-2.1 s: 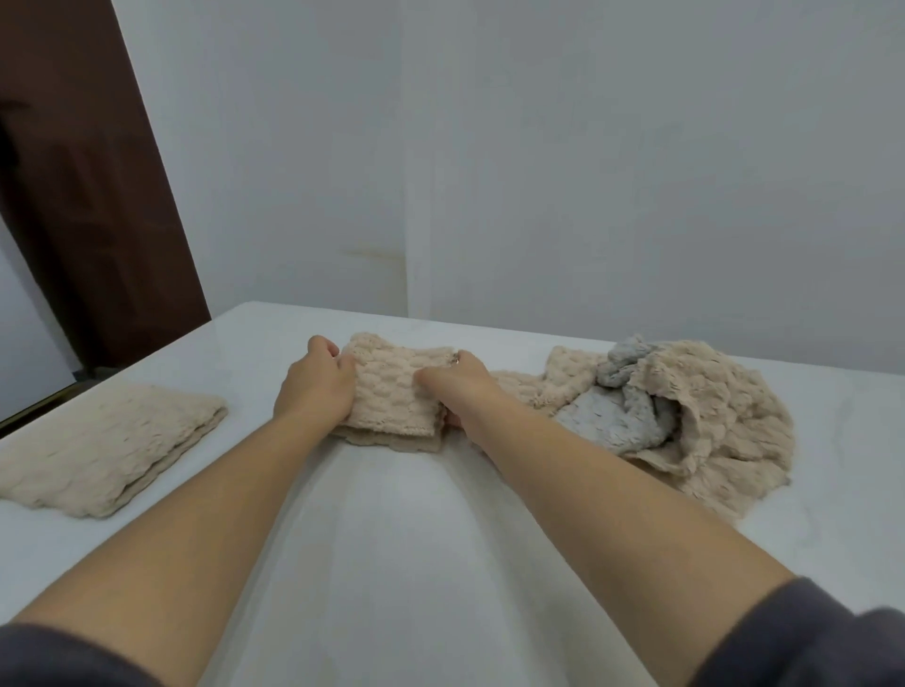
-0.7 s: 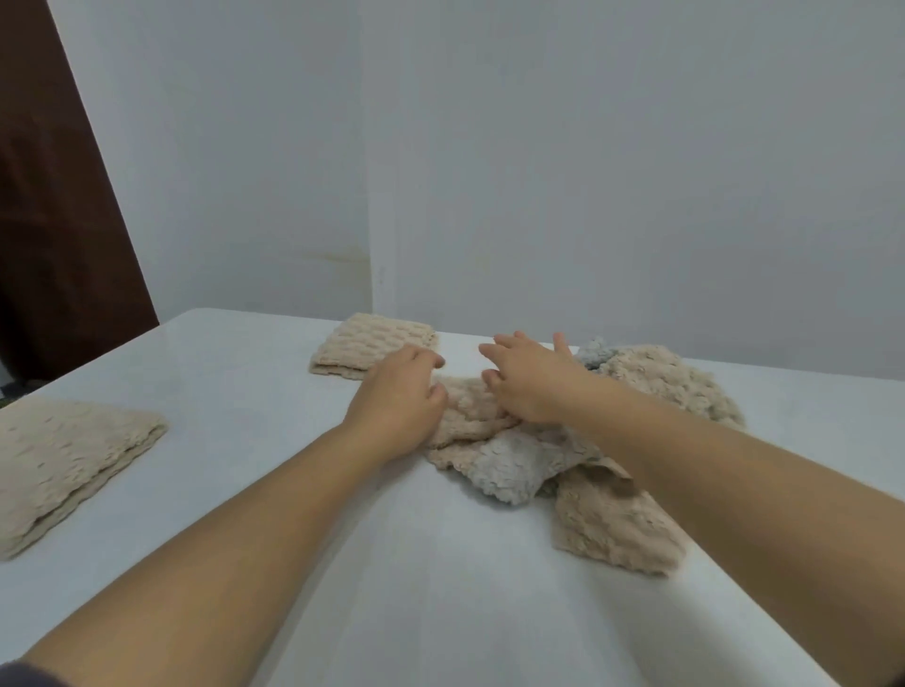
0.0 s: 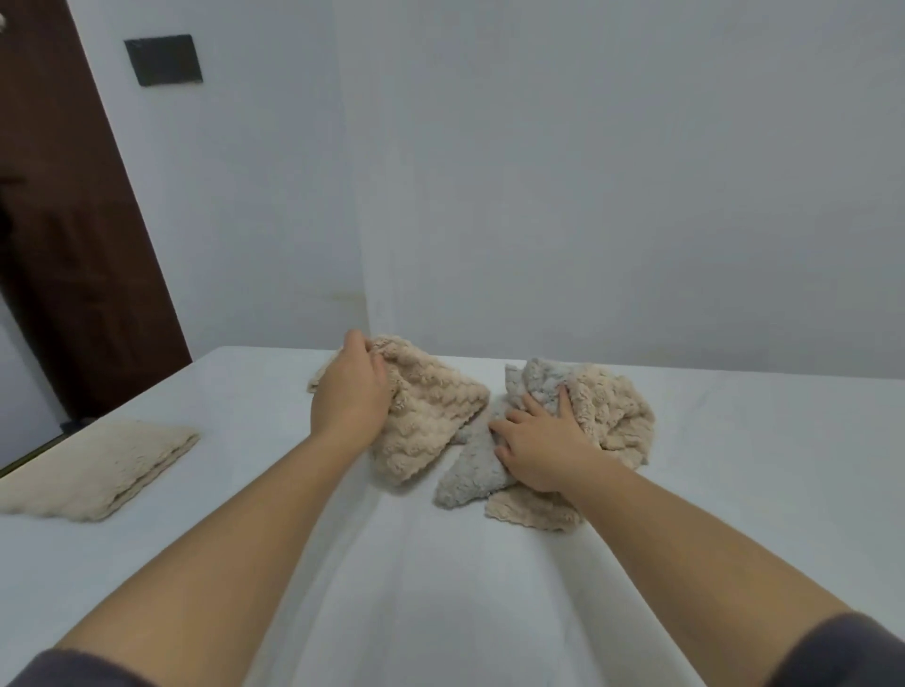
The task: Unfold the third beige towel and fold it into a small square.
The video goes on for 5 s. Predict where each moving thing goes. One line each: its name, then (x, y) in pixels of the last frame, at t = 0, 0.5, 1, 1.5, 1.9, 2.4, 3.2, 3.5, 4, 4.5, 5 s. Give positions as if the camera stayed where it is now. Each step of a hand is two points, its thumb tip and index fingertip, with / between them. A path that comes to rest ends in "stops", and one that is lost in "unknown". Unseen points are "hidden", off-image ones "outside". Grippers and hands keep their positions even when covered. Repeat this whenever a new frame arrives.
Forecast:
beige textured towel: (421, 404) (413, 437) (577, 584) (577, 555) outside outside outside outside outside outside outside
left hand: (372, 343)/(371, 353) (393, 336)/(377, 361) (457, 504)/(439, 455) (363, 365)/(376, 368) (422, 510)/(417, 505) (406, 533)/(412, 511) outside/(467, 614) outside outside outside outside
right hand: (495, 435)/(490, 412) (453, 436)/(440, 405) (627, 391)/(601, 385) (823, 396)/(780, 414) (803, 527)/(785, 552) (684, 543)/(672, 531) outside/(632, 616) outside outside outside outside

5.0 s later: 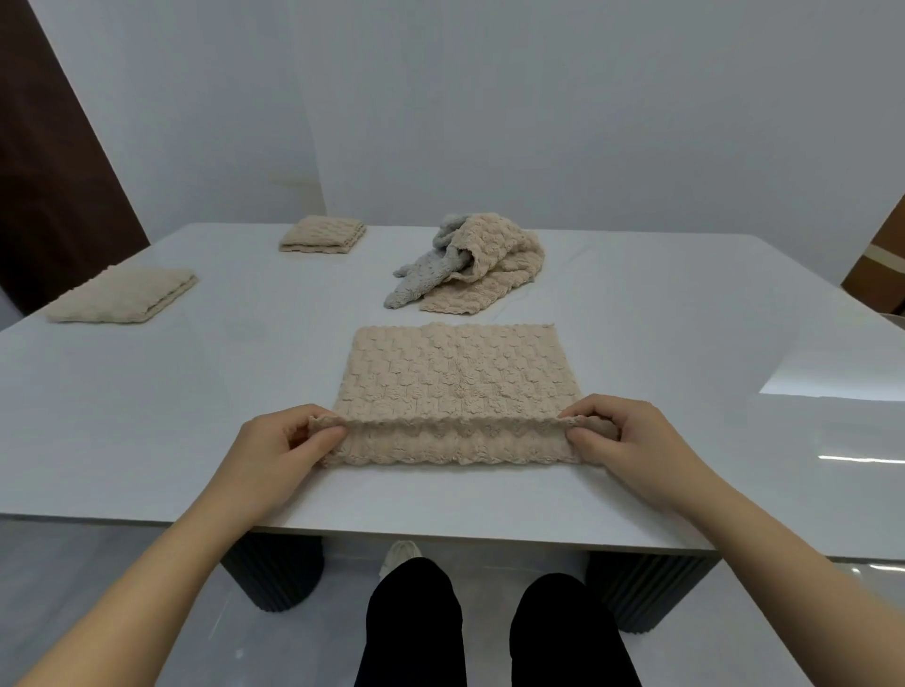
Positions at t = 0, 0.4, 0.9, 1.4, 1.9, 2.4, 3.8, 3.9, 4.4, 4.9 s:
beige textured towel: (457, 394) (460, 375) (459, 360) (454, 361) (449, 361) (458, 367) (464, 341) (462, 344) (456, 343) (457, 373)
left hand: (339, 430)/(347, 436) (360, 338)/(350, 363) (373, 323)/(363, 338) (367, 329)/(370, 335) (393, 316)/(390, 282) (383, 319)/(377, 317) (357, 297)/(357, 300) (355, 293)/(353, 296) (337, 285)/(337, 290) (390, 320)/(390, 297)
right hand: (570, 431)/(559, 431) (551, 334)/(540, 338) (541, 319)/(534, 328) (536, 318)/(543, 313) (483, 346)/(489, 318) (532, 320)/(529, 311) (561, 289)/(563, 308) (562, 287)/(561, 303) (563, 281)/(565, 301) (523, 319)/(525, 286)

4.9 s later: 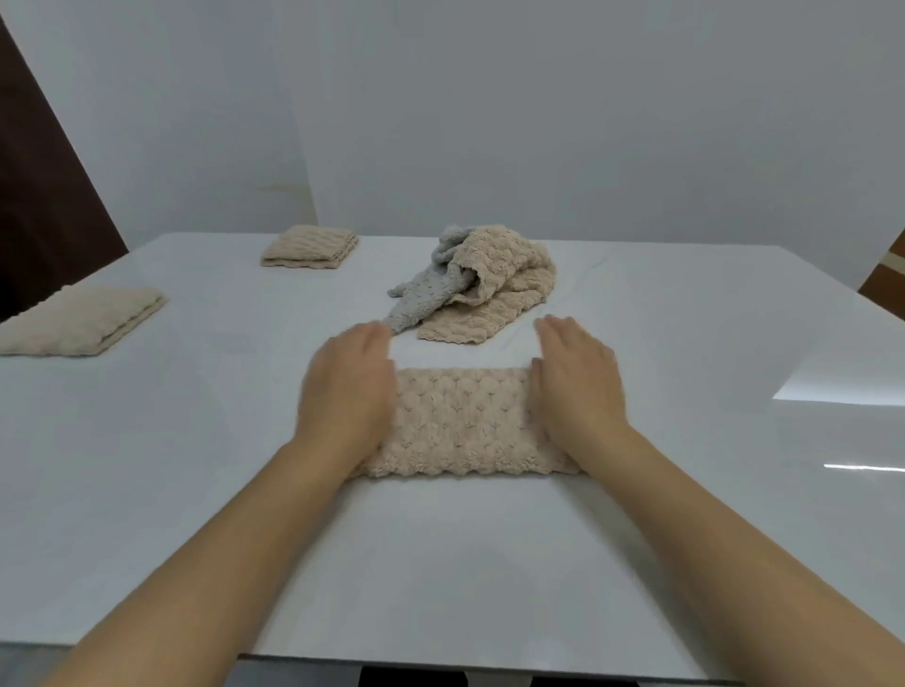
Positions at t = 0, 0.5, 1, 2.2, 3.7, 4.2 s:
beige textured towel: (462, 421) (443, 422) (447, 422) (443, 423) (476, 407) (494, 412)
left hand: (382, 358)/(382, 329) (387, 402)/(369, 363) (385, 403)/(369, 363) (336, 389)/(317, 392) (432, 355)/(443, 337) (474, 393)/(464, 353)
right hand: (539, 356)/(541, 316) (489, 399)/(502, 360) (498, 400)/(505, 361) (479, 389)/(492, 346) (499, 349)/(466, 361) (518, 362)/(508, 347)

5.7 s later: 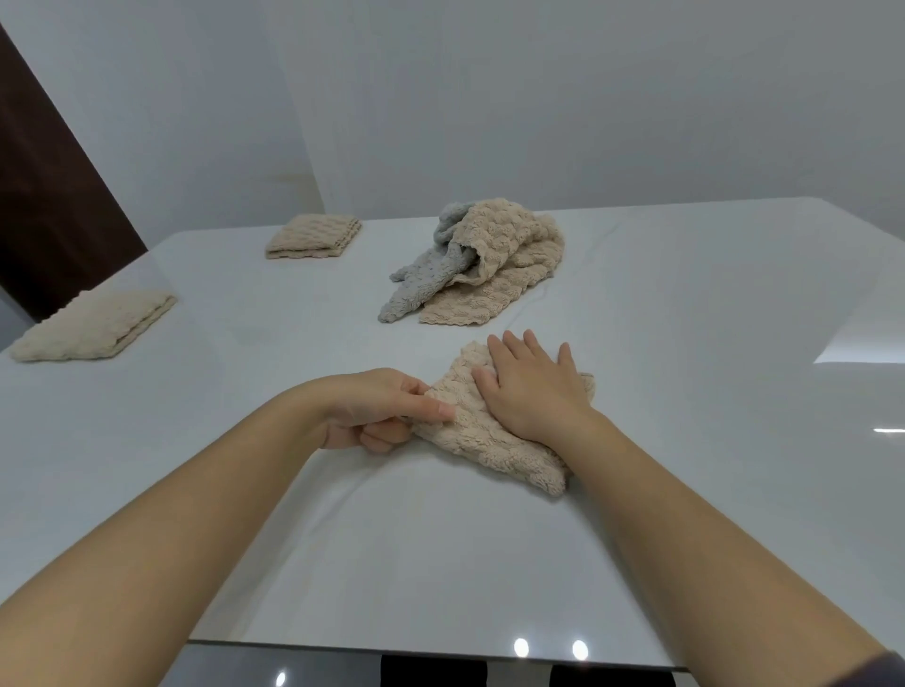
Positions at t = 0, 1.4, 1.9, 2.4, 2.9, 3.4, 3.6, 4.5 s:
beige textured towel: (492, 418) (512, 413) (490, 417) (497, 415) (501, 417) (502, 416) (498, 423) (467, 406)
left hand: (458, 416)/(424, 412) (498, 383)/(494, 347) (463, 391)/(449, 352) (477, 396)/(461, 352) (479, 395)/(461, 351) (475, 383)/(454, 336) (480, 398)/(458, 351) (419, 364)/(413, 314)
right hand: (479, 362)/(492, 332) (558, 340)/(550, 307) (530, 408)/(525, 438) (514, 431)/(509, 438) (531, 429)/(531, 433) (543, 346)/(528, 326) (496, 383)/(496, 341) (519, 350)/(516, 345)

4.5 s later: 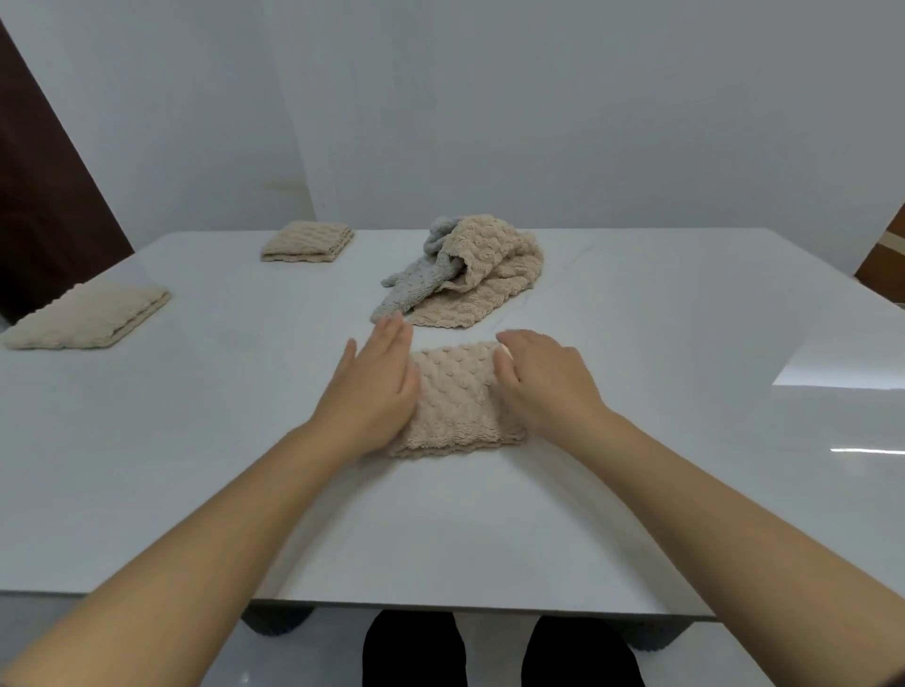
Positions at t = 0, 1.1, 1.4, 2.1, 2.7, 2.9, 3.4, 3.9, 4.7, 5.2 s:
beige textured towel: (452, 398) (441, 401) (450, 400) (447, 401) (449, 400) (446, 399) (439, 401) (453, 351) (605, 280) (616, 245)
left hand: (410, 358)/(405, 313) (431, 384)/(416, 350) (433, 381)/(416, 342) (433, 388)/(420, 350) (436, 382)/(422, 344) (427, 385)/(407, 349) (404, 374)/(389, 391) (421, 316)/(420, 315) (582, 297)/(582, 253) (596, 264)/(599, 248)
right hand: (500, 348)/(497, 344) (449, 383)/(447, 343) (462, 387)/(461, 347) (457, 385)/(455, 345) (462, 381)/(461, 343) (471, 382)/(474, 345) (454, 377)/(467, 336) (483, 330)/(479, 348) (633, 269)/(638, 243) (644, 234)/(646, 218)

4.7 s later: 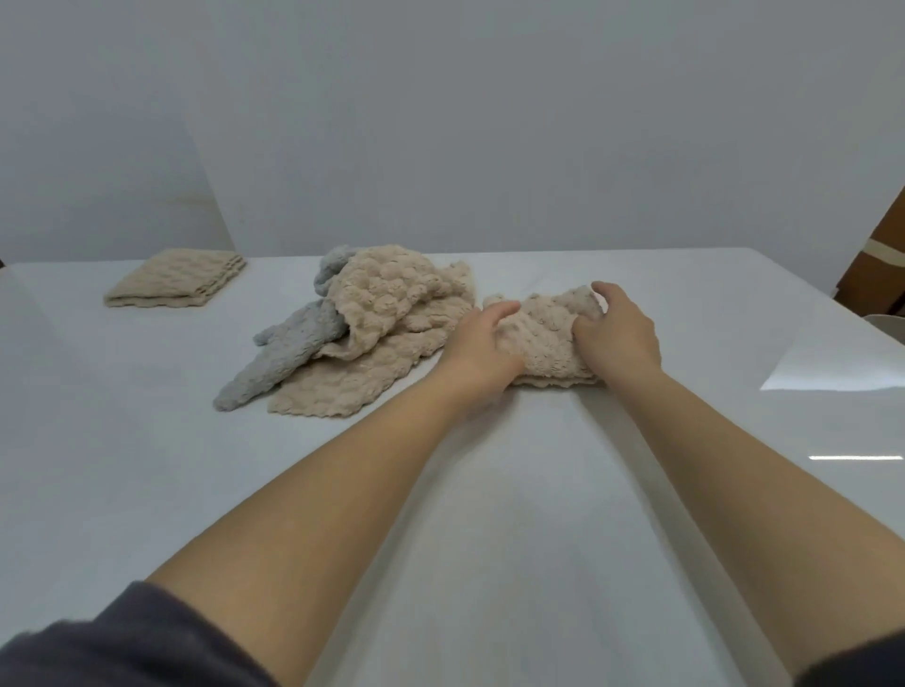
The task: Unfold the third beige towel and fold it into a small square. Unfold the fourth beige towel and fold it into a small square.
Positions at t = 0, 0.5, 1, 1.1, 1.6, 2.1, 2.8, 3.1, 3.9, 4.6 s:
beige textured towel: (547, 340) (569, 279) (581, 272) (581, 271) (577, 273) (586, 281) (563, 274) (578, 275) stops
beige textured towel: (389, 323) (389, 323) (389, 323) (389, 323) (389, 323) (389, 323) (389, 323) (389, 323) (373, 372) (367, 411)
left hand: (517, 363)/(518, 300) (545, 305)/(549, 282) (569, 294)/(561, 275) (570, 280)/(559, 260) (564, 276)/(559, 274) (560, 270)/(547, 256) (537, 294)/(524, 263) (456, 326)/(463, 279) (321, 457)/(304, 462) (250, 472)/(264, 475)
right hand: (587, 319)/(594, 282) (605, 263)/(608, 242) (623, 263)/(618, 246) (606, 257)/(598, 246) (591, 271)/(580, 257) (588, 253)/(583, 260) (580, 265)/(582, 239) (497, 316)/(492, 275) (411, 420)/(426, 356) (400, 442)/(387, 428)

